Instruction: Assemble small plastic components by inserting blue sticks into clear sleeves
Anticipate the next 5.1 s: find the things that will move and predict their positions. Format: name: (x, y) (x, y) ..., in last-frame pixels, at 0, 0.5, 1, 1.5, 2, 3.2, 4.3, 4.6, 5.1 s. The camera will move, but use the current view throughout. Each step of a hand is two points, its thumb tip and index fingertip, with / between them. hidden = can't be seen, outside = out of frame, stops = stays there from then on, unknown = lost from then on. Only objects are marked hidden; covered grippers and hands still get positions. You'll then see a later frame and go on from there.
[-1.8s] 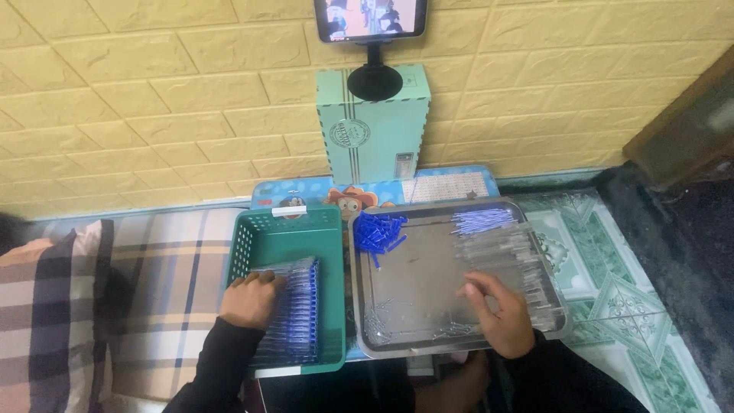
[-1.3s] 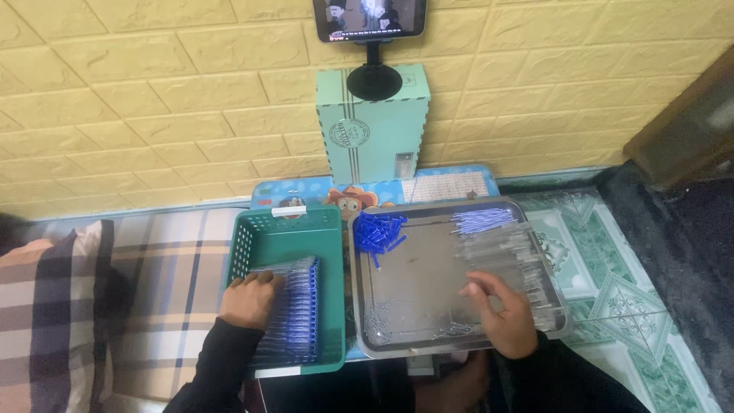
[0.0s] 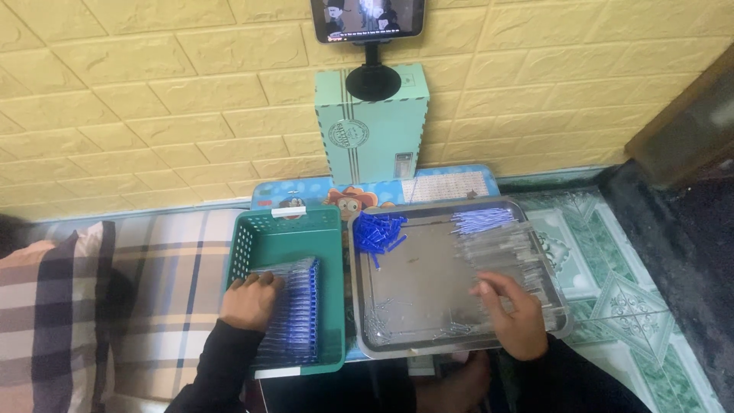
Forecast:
clear pen barrel: hidden hidden hidden hidden hidden hidden hidden (409, 295) (361, 299)
left hand: (275, 293)/(274, 283) (273, 295)/(277, 281) (275, 298)/(277, 280) (288, 300)/(290, 281) (492, 305)/(490, 290) (503, 299)/(496, 292) (466, 300)/(465, 283) (388, 311)/(393, 295) (369, 310)/(365, 289)
right hand: (482, 293)/(480, 277) (481, 293)/(481, 279) (482, 294)/(481, 282) (487, 291)/(485, 276) (498, 294)/(498, 277) (492, 301)/(490, 283) (497, 307)/(495, 292) (470, 312)/(470, 296) (445, 326)/(439, 304)

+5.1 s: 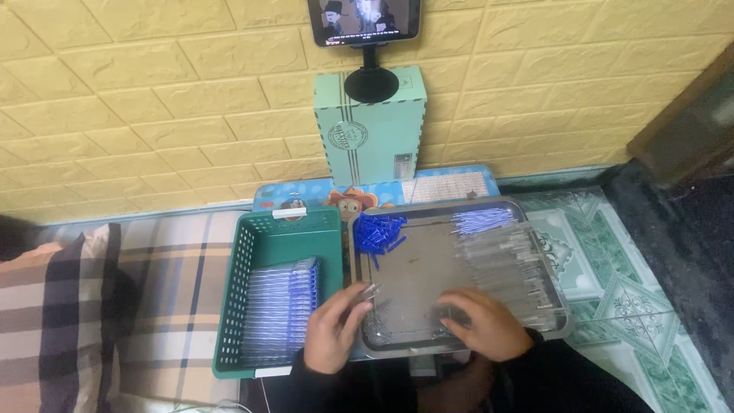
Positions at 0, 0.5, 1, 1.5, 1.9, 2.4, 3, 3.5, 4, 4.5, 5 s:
clear pen barrel: (362, 297) (367, 294) (369, 296) (371, 298) (371, 299) (377, 310) (379, 308) (379, 307) (386, 310) stops
small metal spring: hidden hidden hidden hidden (415, 332) (417, 302) (402, 297) (399, 298) hidden hidden hidden
left hand: (370, 308)/(366, 288) (366, 303)/(367, 292) (369, 307)/(369, 296) (371, 307)/(370, 298) (371, 308)/(371, 298) (377, 319)/(383, 305) (378, 319)/(383, 306) (378, 317)/(384, 305) (383, 324)/(388, 309) stops
right hand: (446, 325)/(440, 303) (427, 341)/(417, 326) (425, 342)/(421, 336) (419, 342)/(418, 339) (423, 339)/(423, 337) (429, 314)/(420, 300) (418, 302)/(399, 291) (416, 306)/(400, 296) (422, 312)/(413, 277) (486, 222)/(479, 211) (480, 220)/(481, 221)

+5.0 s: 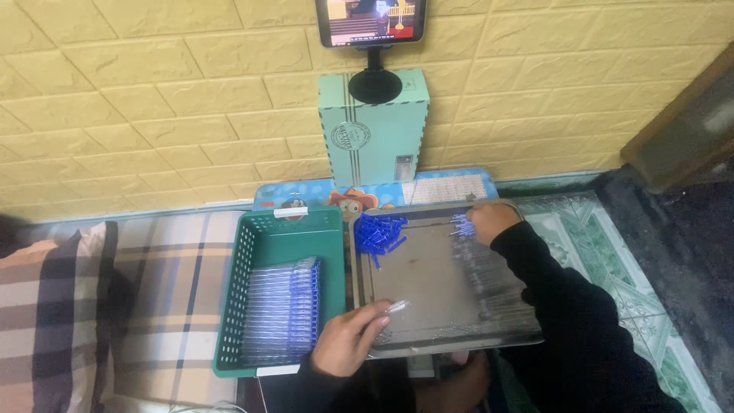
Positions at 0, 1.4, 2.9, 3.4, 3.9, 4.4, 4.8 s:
blue ink refill: (470, 221) (456, 229) (418, 304) (389, 314) hidden hidden hidden
right hand: (479, 221)/(480, 223) (467, 236)/(468, 232) (432, 308)/(429, 306) (425, 290)/(412, 274) (418, 246)/(408, 230) (407, 241)/(405, 224) (404, 238)/(401, 229)

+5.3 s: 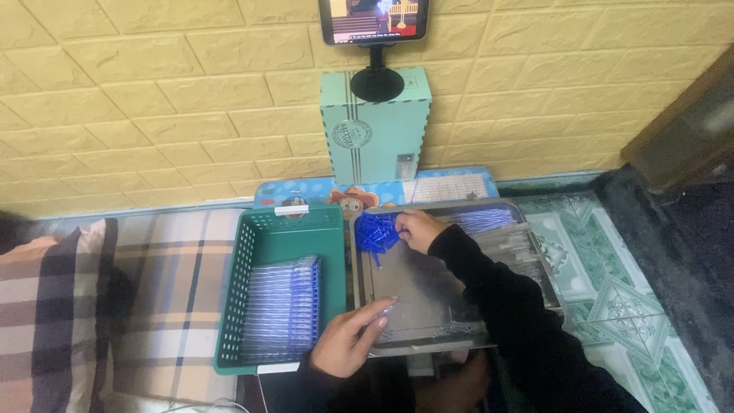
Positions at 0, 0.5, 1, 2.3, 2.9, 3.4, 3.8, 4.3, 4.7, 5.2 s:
blue pen cap: hidden hidden hidden hidden hidden (388, 228) (393, 219) (421, 260) (417, 297) (414, 302)
right hand: (406, 234)/(402, 233) (419, 228)/(410, 229) (417, 235)/(398, 235) (397, 238)/(394, 236) (396, 229)/(388, 225) (393, 228)/(385, 225) (395, 218)/(388, 216) (411, 272)/(405, 269) (406, 309)/(403, 305) (404, 313)/(400, 309)

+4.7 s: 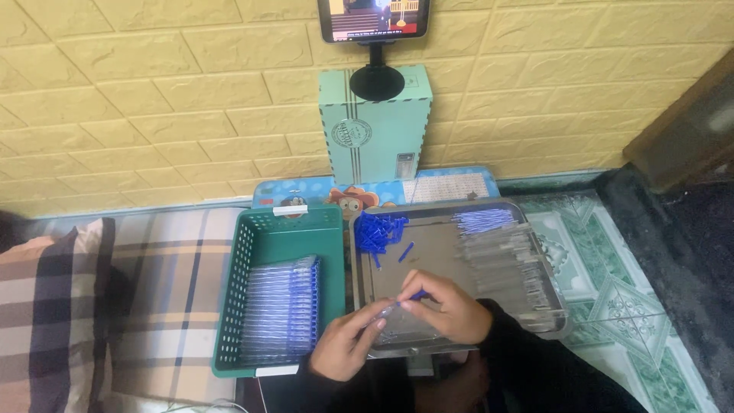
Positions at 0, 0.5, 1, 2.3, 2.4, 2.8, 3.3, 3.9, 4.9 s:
clear pen barrel: (382, 314) (382, 316) (381, 320) (312, 316) (291, 310) (283, 269) stops
blue pen cap: (416, 296) (414, 301) (406, 307) (340, 313) (317, 304) (305, 264) stops
left hand: (381, 327)/(390, 306) (382, 328)/(391, 307) (383, 329)/(386, 314) (292, 344)/(308, 307) (269, 331)/(280, 306) (267, 304)/(276, 284) (279, 314)/(279, 289) (272, 306)/(276, 283) (270, 309)/(277, 285)
right hand: (405, 308)/(403, 304) (403, 312)/(400, 308) (404, 315)/(395, 311) (420, 320)/(408, 302) (435, 316)/(422, 293) (465, 310)/(453, 293) (467, 310)/(456, 296) stops

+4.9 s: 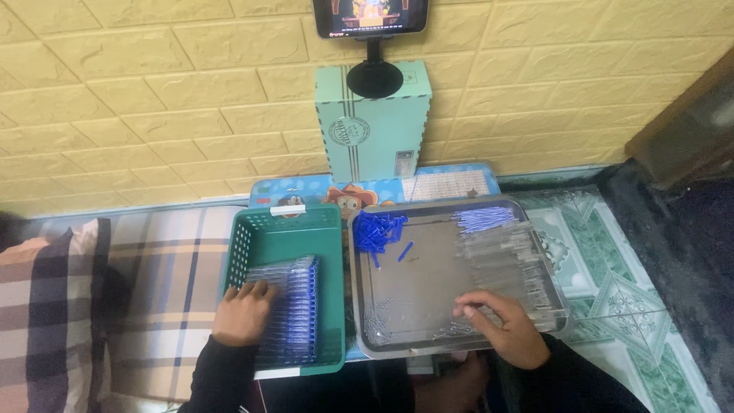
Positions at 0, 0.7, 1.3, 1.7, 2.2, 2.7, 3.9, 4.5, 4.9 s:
clear pen barrel: hidden hidden hidden hidden hidden hidden hidden (493, 278) (416, 278)
left hand: (268, 311)/(274, 286) (268, 308)/(274, 284) (295, 312)/(322, 284) (293, 311)/(317, 282) (352, 328)/(362, 306) (492, 300)/(488, 293) (495, 302)/(492, 294) (469, 301)/(468, 288) (404, 296)/(405, 280)
right hand: (466, 316)/(457, 305) (466, 316)/(457, 305) (467, 317)/(457, 305) (469, 315)/(460, 305) (483, 309)/(474, 300) (495, 307)/(488, 292) (486, 309)/(476, 299) (492, 326)/(484, 312) (433, 327)/(428, 310)

